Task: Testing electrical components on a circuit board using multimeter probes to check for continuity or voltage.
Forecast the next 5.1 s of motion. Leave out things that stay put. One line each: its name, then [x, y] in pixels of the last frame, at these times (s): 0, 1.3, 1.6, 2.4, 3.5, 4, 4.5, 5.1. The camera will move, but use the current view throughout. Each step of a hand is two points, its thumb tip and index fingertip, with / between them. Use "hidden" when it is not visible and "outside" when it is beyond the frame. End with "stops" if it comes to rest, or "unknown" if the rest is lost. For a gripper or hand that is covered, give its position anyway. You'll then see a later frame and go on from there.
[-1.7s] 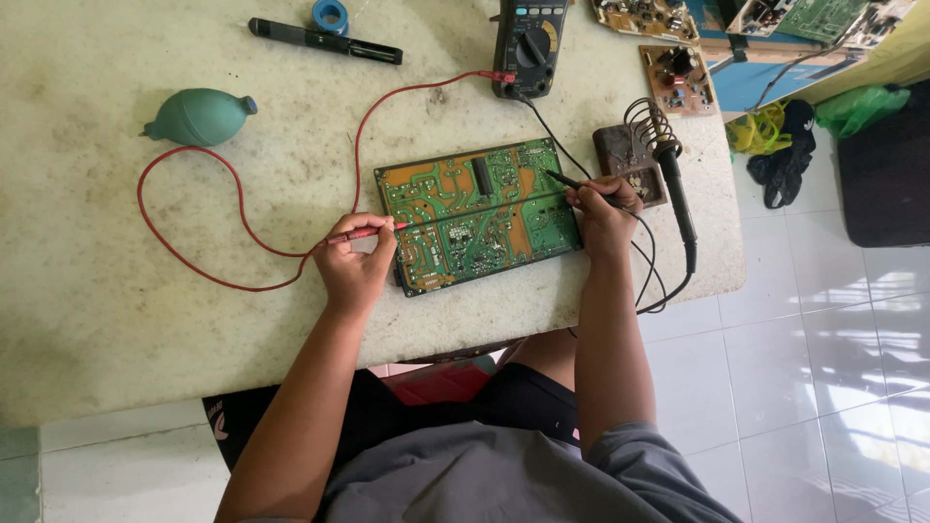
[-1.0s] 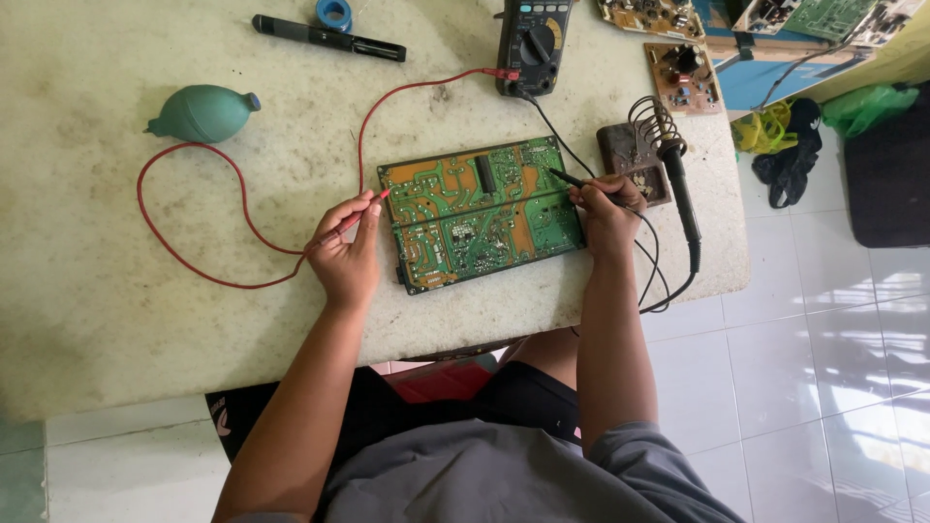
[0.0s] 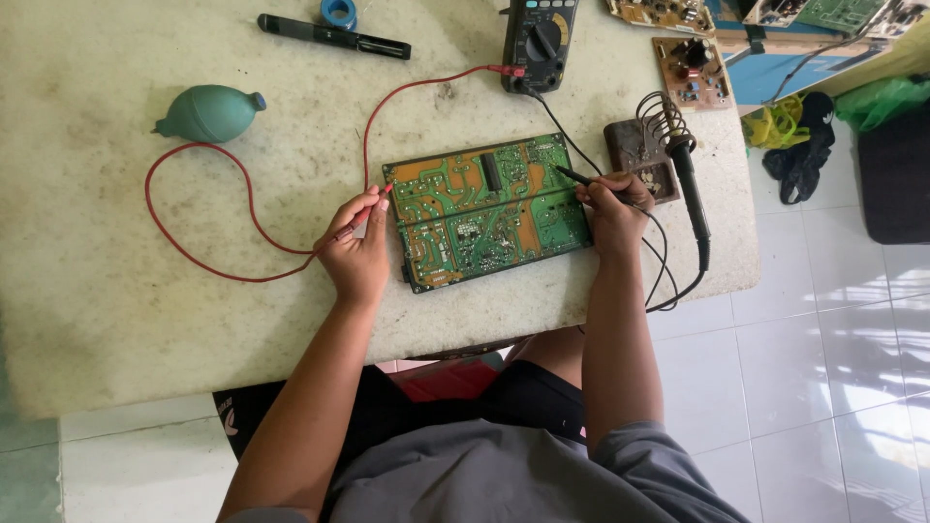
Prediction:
black multimeter probe: [593, 185] [623, 255] stops
right hand: [589, 185]/[600, 188] [608, 249]/[621, 254] stops

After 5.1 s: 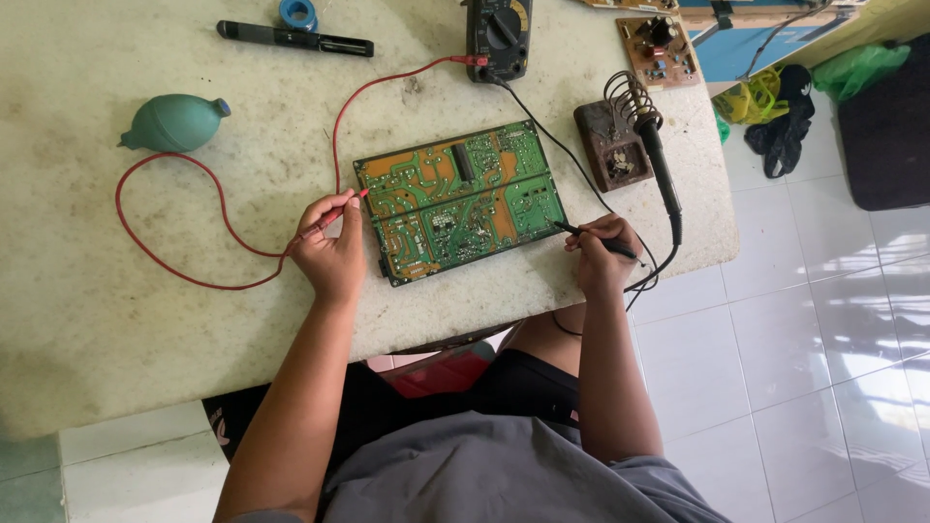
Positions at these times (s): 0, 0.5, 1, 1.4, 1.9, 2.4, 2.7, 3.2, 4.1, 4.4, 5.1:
red multimeter probe: [331, 216] [332, 216] [332, 214] [343, 219] [353, 216] [354, 214] [356, 218] [378, 209] stops
black multimeter probe: [596, 240] [574, 231] [569, 231] [569, 232] [569, 232] [569, 232] [569, 233] [569, 233] [568, 233] [568, 233] [590, 224]
left hand: [354, 198]/[349, 199] [354, 198]/[349, 200] [354, 197]/[349, 199] [369, 201]/[362, 202] [381, 200]/[375, 198] [381, 199]/[375, 197] [384, 203]/[378, 201] [408, 201]/[401, 195] stops
right hand: [581, 234]/[592, 239] [558, 226]/[571, 230] [553, 226]/[564, 229] [553, 226]/[564, 229] [553, 226]/[564, 229] [552, 226]/[564, 229] [553, 225]/[563, 228] [553, 226]/[563, 228] [553, 227]/[564, 229] [554, 227]/[565, 229] [582, 221]/[593, 223]

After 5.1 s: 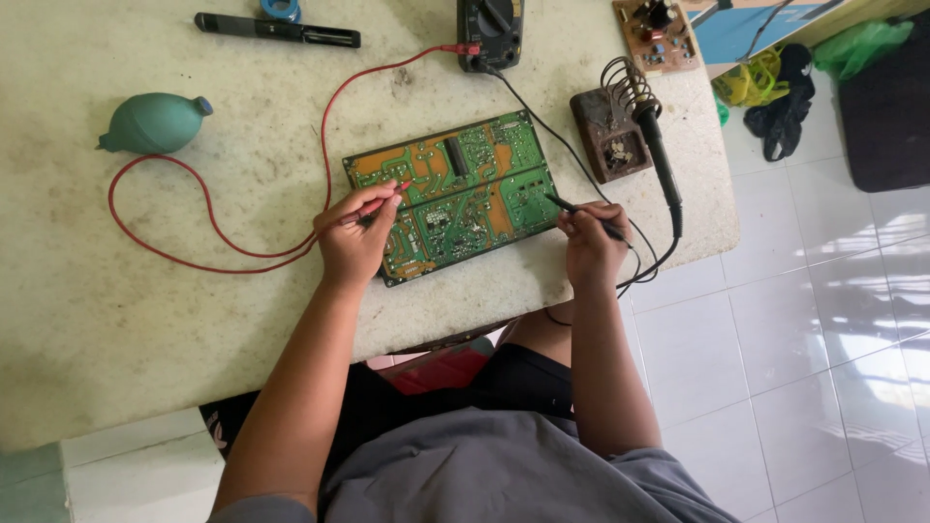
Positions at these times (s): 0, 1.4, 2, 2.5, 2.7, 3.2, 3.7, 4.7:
red multimeter probe: [369, 208] [336, 201] [358, 215] stops
black multimeter probe: [586, 216] [485, 200] [485, 200] [484, 200] [485, 200] [485, 200] [486, 199] [492, 214]
left hand: [400, 193]/[394, 191] [362, 184]/[354, 180] [396, 202]/[388, 203] stops
right hand: [578, 213]/[589, 215] [473, 195]/[483, 197] [473, 197]/[482, 198] [474, 196]/[483, 199] [474, 195]/[484, 198] [474, 196]/[484, 200] [473, 195]/[482, 198] [483, 211]/[489, 214]

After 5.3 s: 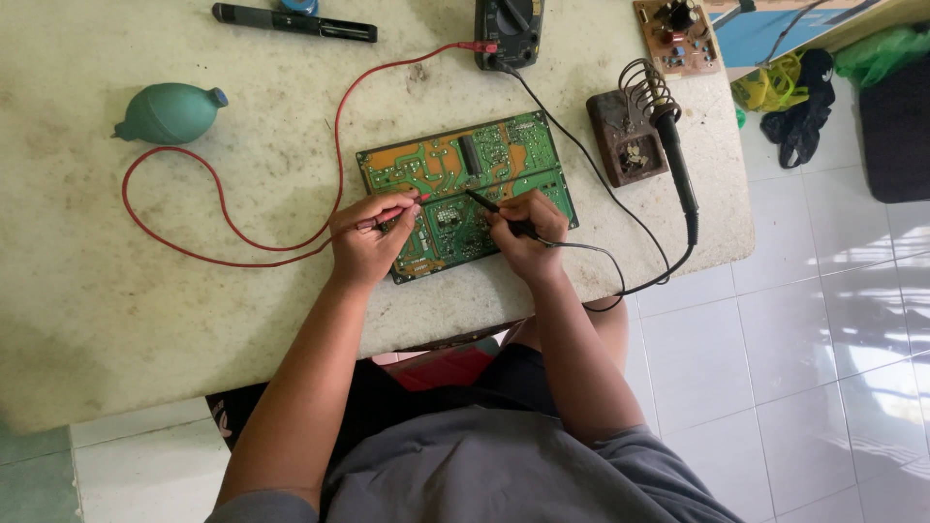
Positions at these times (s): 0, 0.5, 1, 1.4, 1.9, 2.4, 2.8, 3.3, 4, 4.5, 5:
black multimeter probe: [506, 216] [505, 215] [505, 216] [504, 215] [524, 222] [508, 222] stops
right hand: [496, 213]/[502, 216] [498, 213]/[505, 217] [498, 212]/[505, 216] [497, 212]/[504, 216] [515, 215]/[522, 224] [497, 216]/[504, 223] stops

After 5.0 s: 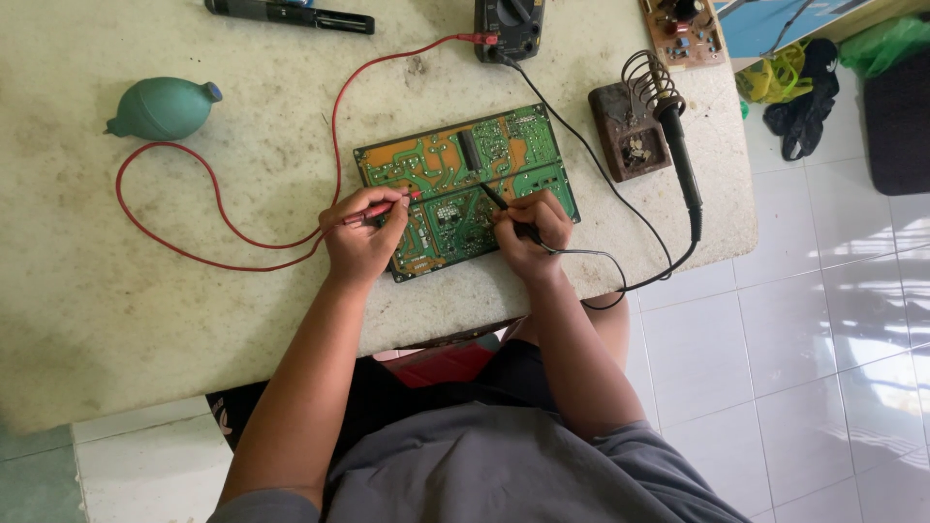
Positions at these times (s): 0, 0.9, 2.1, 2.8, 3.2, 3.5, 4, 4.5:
red multimeter probe: [376, 209] [376, 209] [378, 209] [379, 208] [357, 211] [352, 246] stops
black multimeter probe: [514, 216] [514, 215] [512, 212] [511, 212] [544, 215] [557, 238] [563, 230] [529, 227]
left hand: [411, 196]/[405, 197] [411, 196]/[405, 198] [409, 197]/[405, 198] [412, 197]/[407, 197] [381, 203]/[373, 200] [379, 241]/[365, 232] [382, 249]/[372, 245] [377, 246]/[369, 241]
right hand: [504, 210]/[511, 217] [504, 209]/[511, 216] [499, 205]/[506, 214] [500, 207]/[509, 213] [536, 213]/[542, 216] [549, 235]/[559, 243] [556, 230]/[567, 226] [516, 217]/[528, 219]

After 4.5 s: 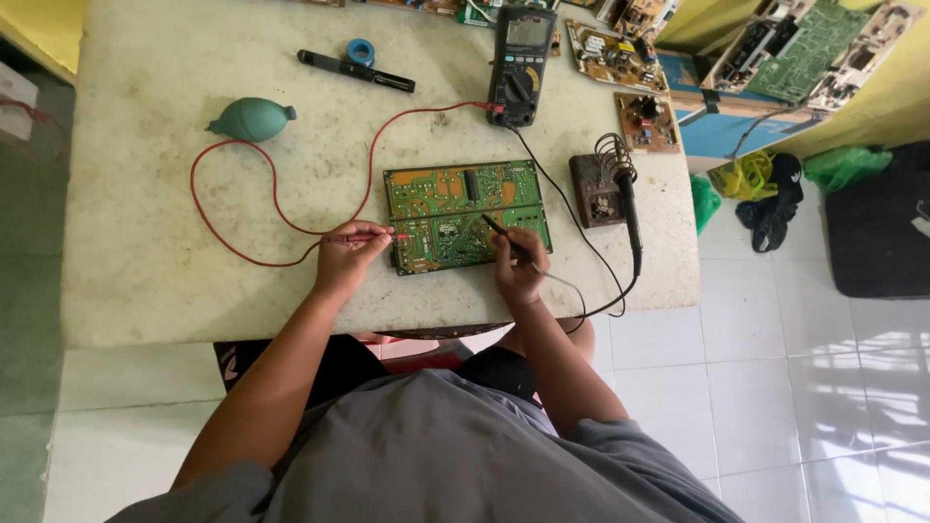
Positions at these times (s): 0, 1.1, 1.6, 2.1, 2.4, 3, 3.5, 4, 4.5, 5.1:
black multimeter probe: [510, 241] [486, 250] [486, 251] [485, 253] [485, 253] [485, 252] [485, 252] [485, 252] [471, 286] [470, 287]
right hand: [501, 233]/[510, 234] [482, 243]/[486, 253] [482, 245]/[486, 255] [482, 247]/[485, 256] [481, 247]/[485, 255] [481, 247]/[485, 257] [482, 247]/[485, 255] [481, 246]/[485, 256] [461, 281]/[465, 291] [460, 280]/[463, 289]

